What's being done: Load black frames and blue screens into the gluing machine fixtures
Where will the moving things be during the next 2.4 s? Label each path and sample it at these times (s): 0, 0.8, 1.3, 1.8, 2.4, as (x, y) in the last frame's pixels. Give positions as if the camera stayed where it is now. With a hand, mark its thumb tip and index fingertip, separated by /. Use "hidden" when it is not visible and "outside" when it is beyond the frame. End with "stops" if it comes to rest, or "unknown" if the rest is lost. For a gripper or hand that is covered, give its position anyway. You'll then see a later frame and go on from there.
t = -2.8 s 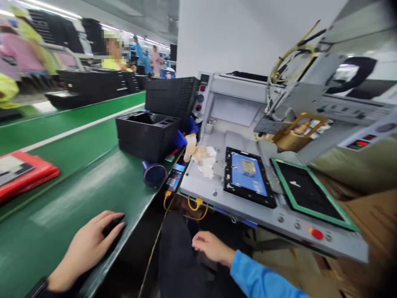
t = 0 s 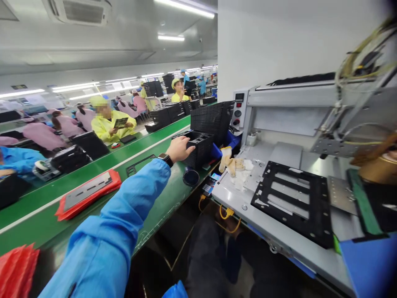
blue screen panel: hidden hidden outside (363, 258) (291, 192)
thin black plastic frame: (197, 137) (262, 159) (283, 190) (286, 191) hidden
left hand: (194, 147)/(189, 141) (238, 188)/(249, 173) (258, 200)/(268, 190) (250, 203)/(253, 187) (181, 215)/(187, 205)

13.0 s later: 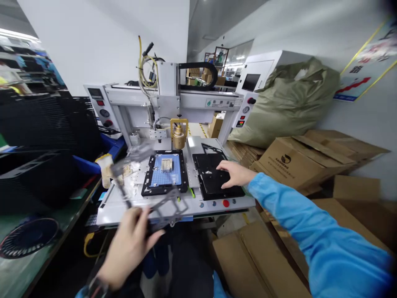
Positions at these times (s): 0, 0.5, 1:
green fixture cover frame: (215, 154) (240, 174) hidden
right hand: (222, 185)/(218, 170) (255, 197)/(258, 186) unknown

